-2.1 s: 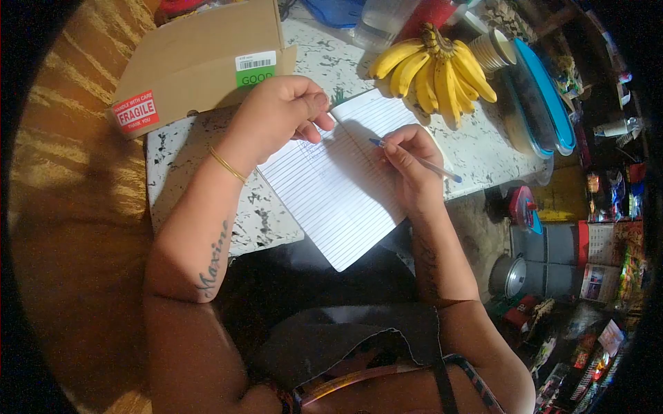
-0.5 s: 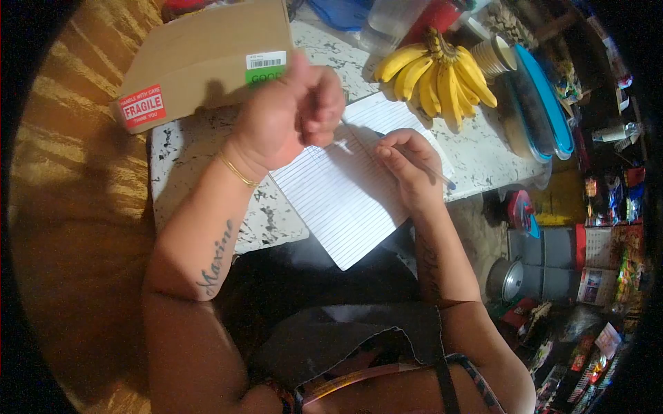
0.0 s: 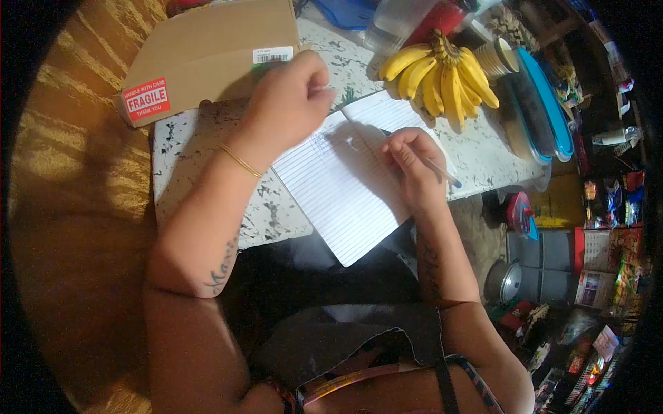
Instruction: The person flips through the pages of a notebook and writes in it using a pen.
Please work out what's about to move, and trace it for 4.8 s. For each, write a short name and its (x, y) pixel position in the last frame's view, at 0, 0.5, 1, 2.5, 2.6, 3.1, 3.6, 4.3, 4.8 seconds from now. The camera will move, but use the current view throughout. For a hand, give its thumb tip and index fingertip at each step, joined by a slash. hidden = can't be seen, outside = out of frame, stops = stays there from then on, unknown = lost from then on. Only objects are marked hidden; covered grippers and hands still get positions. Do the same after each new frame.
clear ballpoint pen with blue ends: (422, 158) (422, 156) (416, 159) (407, 143) (433, 151) (487, 172) (406, 171) (391, 175) (389, 176)
left hand: (330, 91)/(319, 90) (313, 123)/(327, 103) (319, 127)/(333, 107) (297, 52)/(308, 47) (288, 56)/(301, 53) (269, 41)/(270, 38) (259, 33)/(263, 25) (285, 44)/(291, 41) (292, 49)/(300, 43)
right hand: (396, 146)/(392, 145) (396, 140)/(392, 142) (380, 152)/(385, 142) (364, 138)/(374, 124) (392, 132)/(403, 119) (470, 142)/(463, 140) (369, 170)/(375, 171) (352, 176)/(361, 179) (349, 177)/(357, 180)

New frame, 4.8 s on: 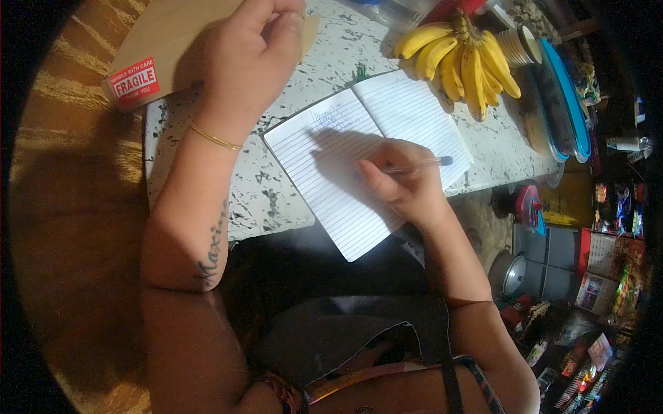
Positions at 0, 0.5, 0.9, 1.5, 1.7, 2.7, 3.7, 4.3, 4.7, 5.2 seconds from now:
clear ballpoint pen with blue ends: (404, 168) (405, 166) (408, 164) (409, 165) (410, 164) (417, 171) (412, 171) (416, 168) stops
left hand: (293, 17)/(303, 11) (297, 21)/(304, 15) (296, 23)/(304, 17) (302, 25)/(309, 20) (303, 23)/(312, 17) (311, 32)/(313, 25) (311, 37)/(316, 28) unknown
right hand: (359, 168)/(368, 170) (363, 166)/(373, 166) (368, 163)/(376, 163) (369, 163)/(376, 162) (370, 163)/(376, 160) (378, 174)/(385, 173) (373, 171)/(377, 167) (377, 166)/(382, 163) (379, 167)/(385, 165) (383, 165)/(389, 165)

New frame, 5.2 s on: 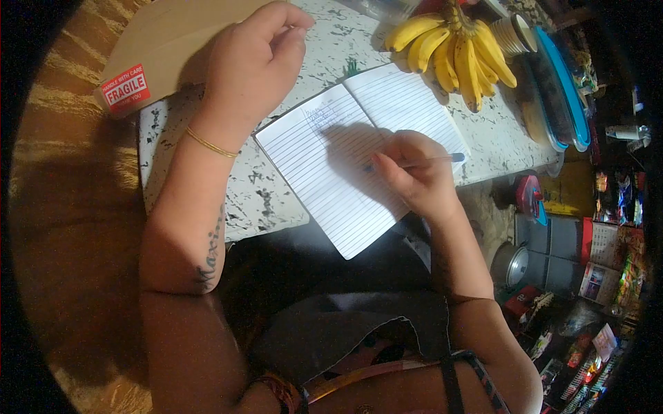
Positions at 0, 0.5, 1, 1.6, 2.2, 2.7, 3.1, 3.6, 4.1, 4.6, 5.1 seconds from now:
clear ballpoint pen with blue ends: (414, 162) (415, 162) (449, 117) (423, 173) (411, 173) (409, 170) (412, 169) (416, 165) (417, 163) (421, 161) (451, 122)
left hand: (301, 35)/(305, 27) (301, 35)/(305, 28) (304, 35)/(309, 27) (299, 32)/(299, 30) (295, 21)/(291, 42) (314, 33)/(299, 43) (319, 37)/(302, 45) (320, 38)/(304, 45) (318, 39)/(303, 44) (320, 39)/(305, 45) (317, 37)/(308, 39)
right hand: (376, 159)/(383, 160) (378, 158)/(384, 158) (460, 112)/(446, 116) (394, 174)/(397, 173) (377, 175)/(382, 175) (378, 170)/(384, 171) (380, 169)/(386, 170) (383, 162)/(387, 164) (385, 159)/(392, 163) (390, 155)/(395, 162) (470, 120)/(458, 115)

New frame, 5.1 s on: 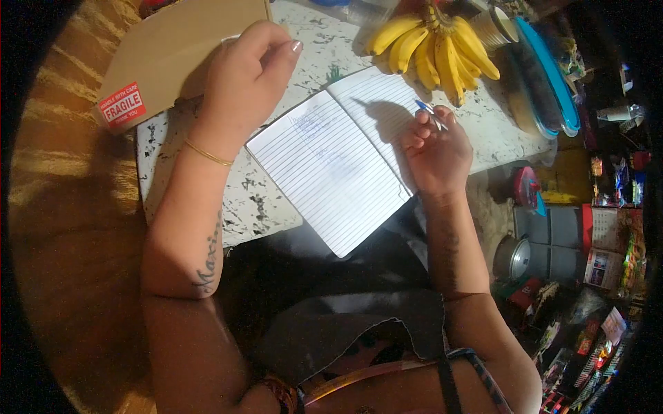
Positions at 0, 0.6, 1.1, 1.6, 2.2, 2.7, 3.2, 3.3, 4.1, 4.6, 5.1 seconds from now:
clear ballpoint pen with blue ends: (433, 117) (430, 126) (397, 159) (397, 166) (393, 165) (394, 166) (394, 166) (395, 166) (400, 166) stops
left hand: (295, 47)/(288, 50) (307, 56)/(300, 57) (309, 61)/(298, 65) (311, 65)/(304, 67) (314, 68)/(306, 66) (315, 69)/(308, 69) stops
right hand: (451, 113)/(439, 110) (433, 115)/(423, 117) (368, 161)/(374, 160) (361, 170)/(368, 171) (354, 167)/(360, 169) (354, 170)/(361, 170) (353, 167)/(359, 170) (354, 168)/(361, 170) (361, 166)/(369, 166) (366, 161)/(374, 165) (367, 160)/(373, 163)

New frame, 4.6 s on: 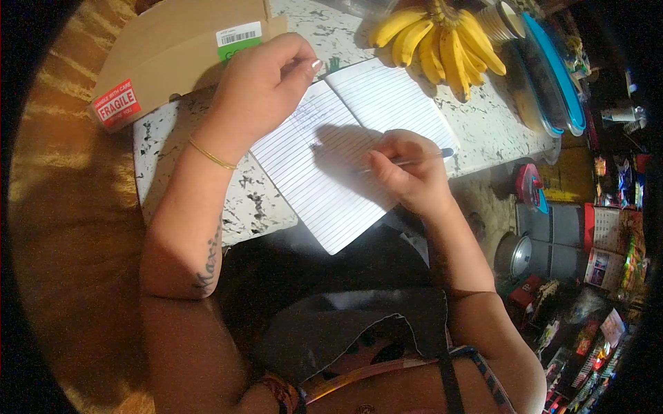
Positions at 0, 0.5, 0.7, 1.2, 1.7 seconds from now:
clear ballpoint pen with blue ends: (406, 161) (405, 161) (406, 160) (408, 161) (422, 152)
right hand: (369, 159)/(377, 163) (370, 157)/(376, 161) (372, 156)/(377, 161) (374, 156)/(383, 164) (391, 142)/(394, 147)

